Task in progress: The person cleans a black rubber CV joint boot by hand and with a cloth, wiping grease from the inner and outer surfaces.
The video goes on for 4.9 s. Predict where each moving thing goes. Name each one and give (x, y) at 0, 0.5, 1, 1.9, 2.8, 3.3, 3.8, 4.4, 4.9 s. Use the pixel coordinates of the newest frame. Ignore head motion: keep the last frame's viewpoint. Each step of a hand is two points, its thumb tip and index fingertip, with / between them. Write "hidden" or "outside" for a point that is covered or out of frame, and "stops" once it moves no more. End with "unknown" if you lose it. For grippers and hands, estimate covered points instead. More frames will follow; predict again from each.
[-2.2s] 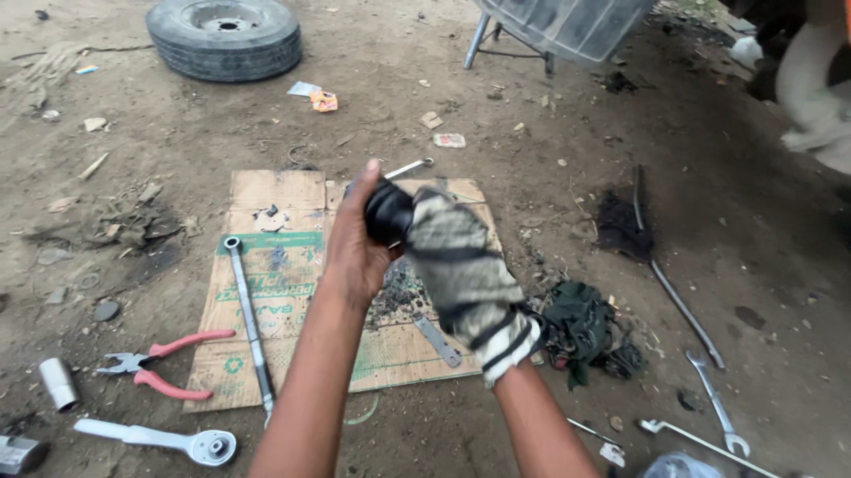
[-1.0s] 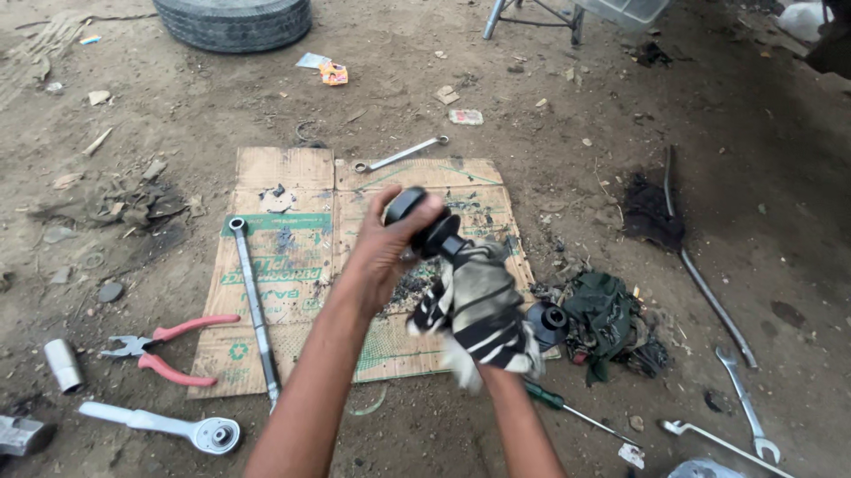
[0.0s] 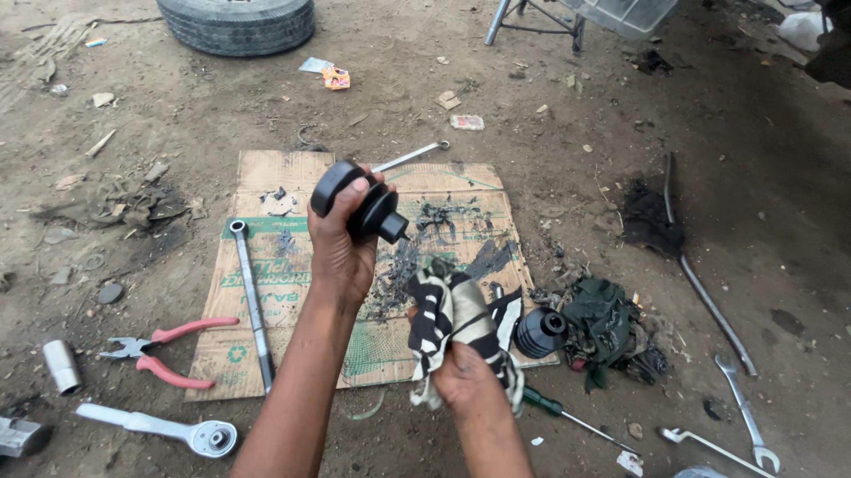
black rubber CV joint boot: (363, 206) (336, 193) (342, 198) (342, 194) (363, 208) (359, 202) (361, 209) (336, 201) (368, 210)
black and white striped cloth: (455, 323) (471, 318) (441, 292) (440, 291) (455, 295) (444, 306) (440, 286) (412, 319) (430, 287)
left hand: (359, 186)/(358, 173) (322, 169)/(325, 160) (340, 169)/(299, 168) (339, 166)/(322, 161) (370, 181)/(367, 183) (350, 170)/(352, 173) (358, 178)/(361, 184) (328, 172)/(326, 177) (384, 189)/(335, 201)
right hand: (452, 278)/(435, 282) (458, 285)/(444, 285) (415, 251)/(407, 251) (439, 266)/(425, 264) (418, 273)/(413, 271) (414, 290)/(400, 299) (418, 271)/(402, 272) (409, 279)/(394, 280) (405, 241)/(394, 244)

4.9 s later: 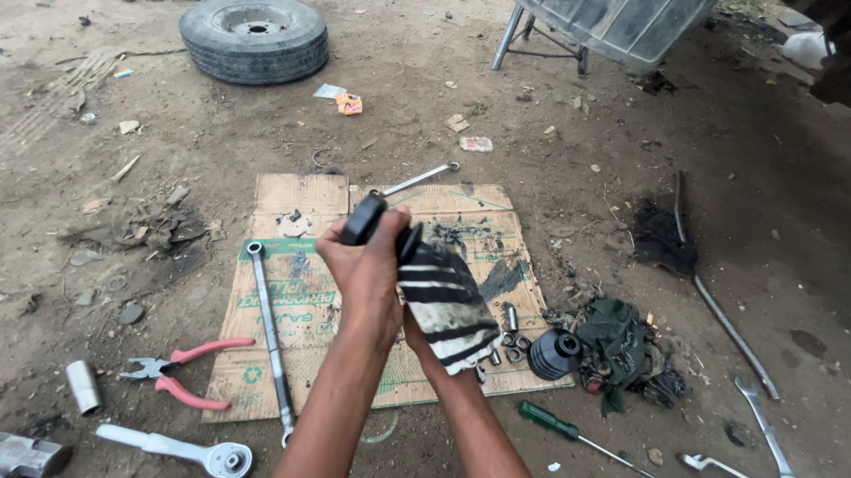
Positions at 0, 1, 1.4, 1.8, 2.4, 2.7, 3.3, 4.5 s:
black rubber CV joint boot: (386, 232) (348, 225) (357, 225) (369, 233) (436, 246) (450, 251) (447, 251) (448, 267)
black and white striped cloth: (445, 308) (536, 351) (515, 368) (503, 353) (443, 343) (469, 330) (461, 327) (482, 318)
left hand: (402, 212)/(354, 224) (351, 192)/(340, 195) (359, 195)/(350, 200) (373, 199)/(365, 202) (477, 253)/(409, 214) (461, 258)/(443, 241) (473, 277)/(426, 241) (457, 295)/(443, 232)
right hand: (421, 262)/(409, 264) (520, 297)/(509, 285) (470, 304)/(473, 288) (461, 292)/(469, 277) (462, 261)/(444, 255) (485, 269)/(471, 270) (461, 280)/(458, 266) (479, 271)/(475, 265)

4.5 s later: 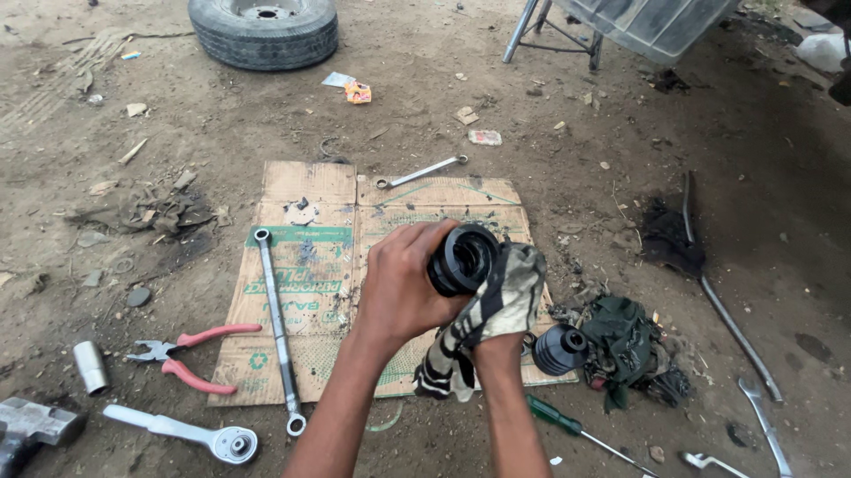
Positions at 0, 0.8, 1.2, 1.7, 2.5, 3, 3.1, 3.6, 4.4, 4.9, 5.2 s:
black rubber CV joint boot: (461, 260) (441, 262) (443, 253) (468, 264) (483, 282) (486, 281) (482, 280) (481, 272) (485, 272) (463, 261) (455, 263)
black and white striped cloth: (492, 312) (456, 300) (481, 303) (489, 304) (510, 321) (516, 339) (521, 347) (523, 337) (509, 340) (496, 328) (484, 325)
left hand: (469, 289)/(457, 224) (424, 270)/(450, 231) (440, 287)/(441, 219) (463, 296)/(481, 226) (476, 316)/(492, 243) (482, 321)/(488, 250) (480, 315)/(480, 246) (432, 284)/(477, 210) (502, 271)/(479, 246) (490, 269)/(459, 241) (483, 273)/(456, 246)
right hand: (491, 265)/(487, 258) (433, 279)/(449, 240) (511, 241)/(503, 257) (485, 243)/(485, 252) (492, 262)/(489, 256) (507, 277)/(503, 267) (510, 289)/(506, 276) (513, 283)/(507, 269) (537, 271)/(518, 268) (491, 282)/(486, 265) (472, 299)/(477, 275)

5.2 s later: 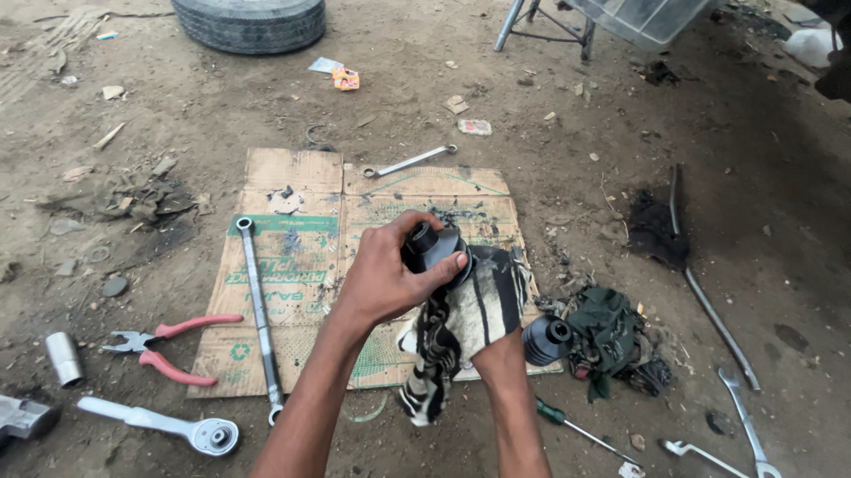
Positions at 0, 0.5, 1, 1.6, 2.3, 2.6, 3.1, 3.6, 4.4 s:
black rubber CV joint boot: (436, 254) (431, 273) (412, 252) (421, 261) (393, 237) (388, 231) (383, 227) (383, 229) (418, 258)
black and white striped cloth: (465, 316) (490, 303) (504, 311) (466, 291) (504, 336) (526, 334) (493, 332) (533, 362) (447, 329)
left hand: (464, 263)/(438, 237) (446, 277)/(428, 244) (420, 240)/(400, 219) (437, 249)/(416, 236) (390, 207)/(371, 203) (383, 205)/(366, 199) (376, 202)/(358, 198) (375, 199)/(362, 202) (442, 262)/(418, 234)
right hand: (454, 290)/(459, 266) (503, 254)/(494, 251) (507, 275)/(493, 279) (477, 265)/(464, 257) (484, 284)/(480, 266) (543, 307)/(532, 281) (520, 292)/(510, 268) (538, 285)/(531, 264) (438, 254)/(434, 245)

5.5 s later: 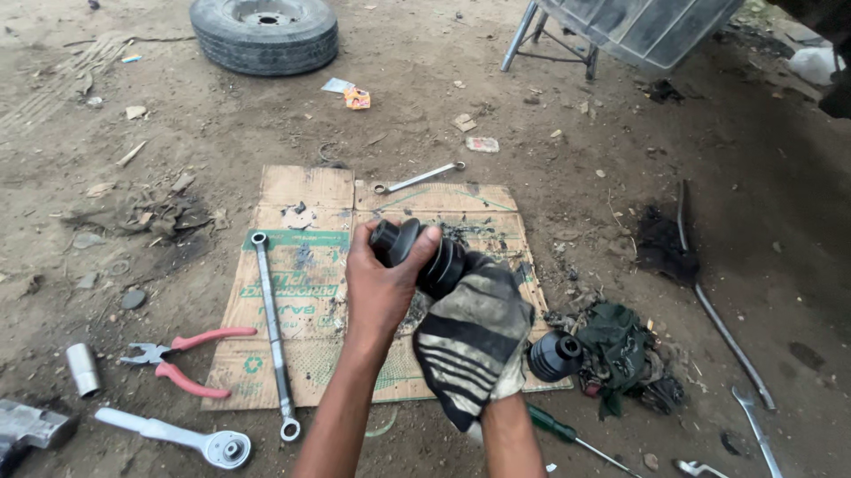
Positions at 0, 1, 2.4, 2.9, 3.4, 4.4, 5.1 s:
black rubber CV joint boot: (419, 256) (420, 278) (351, 222) (168, 234) (297, 248) (436, 250) (392, 244)
black and white striped cloth: (475, 339) (467, 322) (510, 322) (343, 301) (239, 396) stops
left hand: (435, 238)/(403, 236) (425, 293)/(455, 229) (408, 236)/(330, 186) (226, 205)/(121, 221) (335, 264)/(285, 212) (416, 244)/(407, 239) (422, 239)/(365, 210)
right hand: (465, 277)/(454, 271) (453, 279)/(452, 275) (493, 273)/(481, 261) (366, 269)/(351, 262) (362, 338)/(362, 336) (459, 289)/(466, 273) (411, 313)/(419, 283)

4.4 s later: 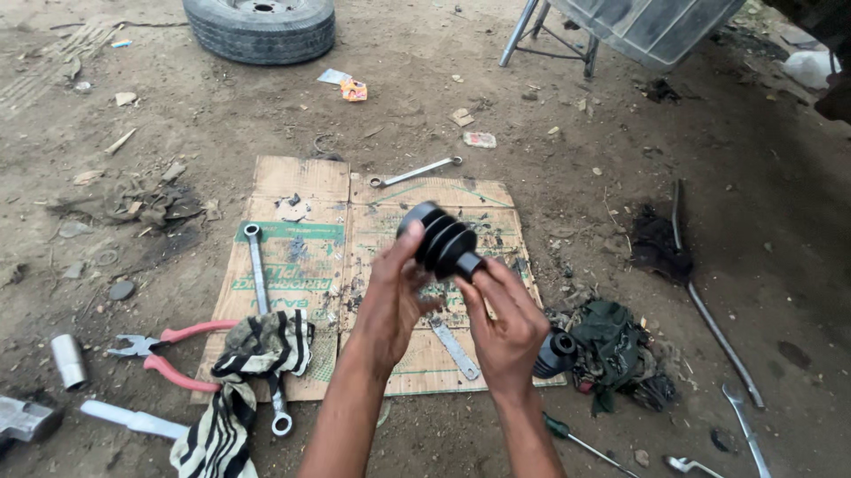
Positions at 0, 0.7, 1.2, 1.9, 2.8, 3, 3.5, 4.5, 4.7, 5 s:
black rubber CV joint boot: (440, 244) (396, 237) (397, 253) (398, 263) (386, 255) (375, 248) (388, 256) (358, 267) (360, 267) (371, 266)
left hand: (421, 237)/(411, 233) (428, 232)/(369, 202) (421, 231)/(408, 224) (425, 237)/(406, 241) (390, 236)/(393, 226) (368, 231)/(382, 224) (373, 240)/(390, 230) (328, 259)/(357, 237) (332, 260)/(359, 239) (341, 256)/(367, 238)
right hand: (462, 284)/(471, 268) (413, 307)/(422, 277) (405, 321)/(403, 288) (397, 343)/(406, 302) (463, 325)/(428, 311) (462, 326)/(416, 302) (460, 314)/(433, 310) (530, 291)/(506, 277) (609, 278)/(618, 266) (605, 308)/(614, 307)

